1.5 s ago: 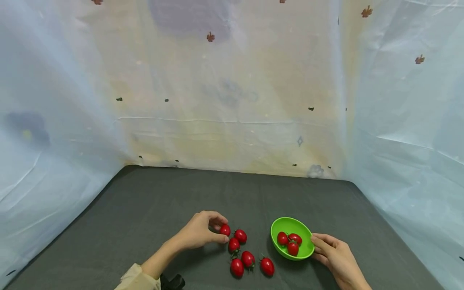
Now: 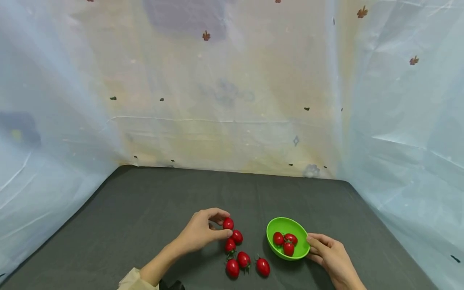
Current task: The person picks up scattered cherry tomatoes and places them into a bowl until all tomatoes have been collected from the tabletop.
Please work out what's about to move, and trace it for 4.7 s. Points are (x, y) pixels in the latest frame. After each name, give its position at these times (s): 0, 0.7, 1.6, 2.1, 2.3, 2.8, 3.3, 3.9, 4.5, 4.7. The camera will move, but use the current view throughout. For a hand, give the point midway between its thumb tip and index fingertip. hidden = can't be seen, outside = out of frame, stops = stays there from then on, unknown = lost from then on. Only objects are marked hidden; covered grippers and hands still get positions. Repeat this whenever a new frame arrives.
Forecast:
red cherry tomato: (228, 224) (268, 223) (278, 235) stops
left hand: (228, 226) (269, 225) (280, 234) (256, 224) (243, 224) (233, 241) (234, 258) (231, 261) (234, 265) (235, 266)

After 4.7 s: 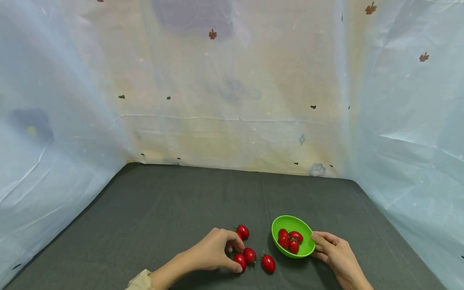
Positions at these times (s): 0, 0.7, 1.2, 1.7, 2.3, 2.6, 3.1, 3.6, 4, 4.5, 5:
red cherry tomato: (240, 262) (241, 262) (241, 257) (241, 250) (242, 243) (244, 242) (251, 237) (265, 226) (273, 222) (281, 225) (285, 227)
left hand: (240, 263) (242, 264) (242, 259) (242, 252) (243, 246) (244, 244) (252, 239) (265, 228) (273, 224) (281, 226) (286, 227)

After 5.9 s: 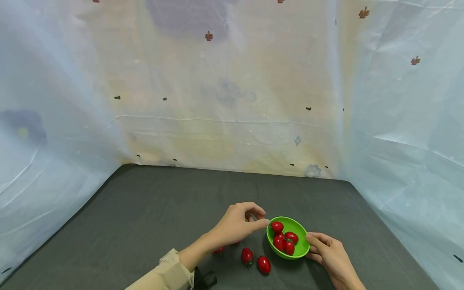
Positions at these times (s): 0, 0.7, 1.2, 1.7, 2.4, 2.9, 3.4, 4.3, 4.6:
left hand: (264, 221) (224, 243) (217, 240) (216, 241) (217, 245) (217, 245) (218, 246) (218, 252) (216, 251)

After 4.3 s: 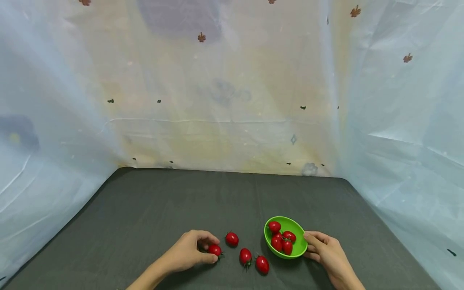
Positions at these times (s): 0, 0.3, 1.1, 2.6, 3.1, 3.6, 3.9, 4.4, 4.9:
red cherry tomato: (214, 251) (212, 250) (208, 239) (260, 211) (270, 218) (275, 224) (279, 228) (282, 234) (282, 234)
left hand: (216, 253) (215, 252) (211, 241) (262, 214) (271, 221) (278, 226) (280, 229) (267, 219) (237, 228)

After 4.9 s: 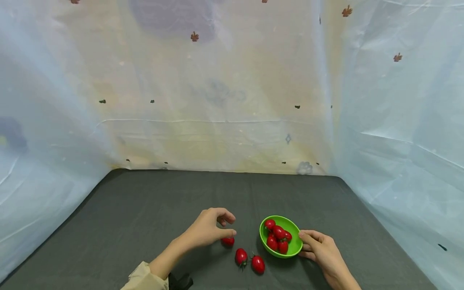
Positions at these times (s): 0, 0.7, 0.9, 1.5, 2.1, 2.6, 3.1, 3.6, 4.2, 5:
left hand: (233, 228) (223, 235) (223, 235) (221, 237) (221, 238) (221, 241) (222, 243) (227, 244) (230, 249) (231, 247)

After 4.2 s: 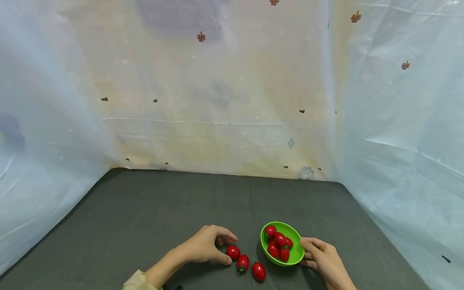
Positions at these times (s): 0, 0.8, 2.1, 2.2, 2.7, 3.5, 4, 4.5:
red cherry tomato: (233, 252) (233, 248) (238, 246) (240, 243) (270, 231) (272, 239) stops
left hand: (232, 254) (233, 253) (238, 249) (241, 247) (270, 234) (247, 249) (243, 263) (240, 266)

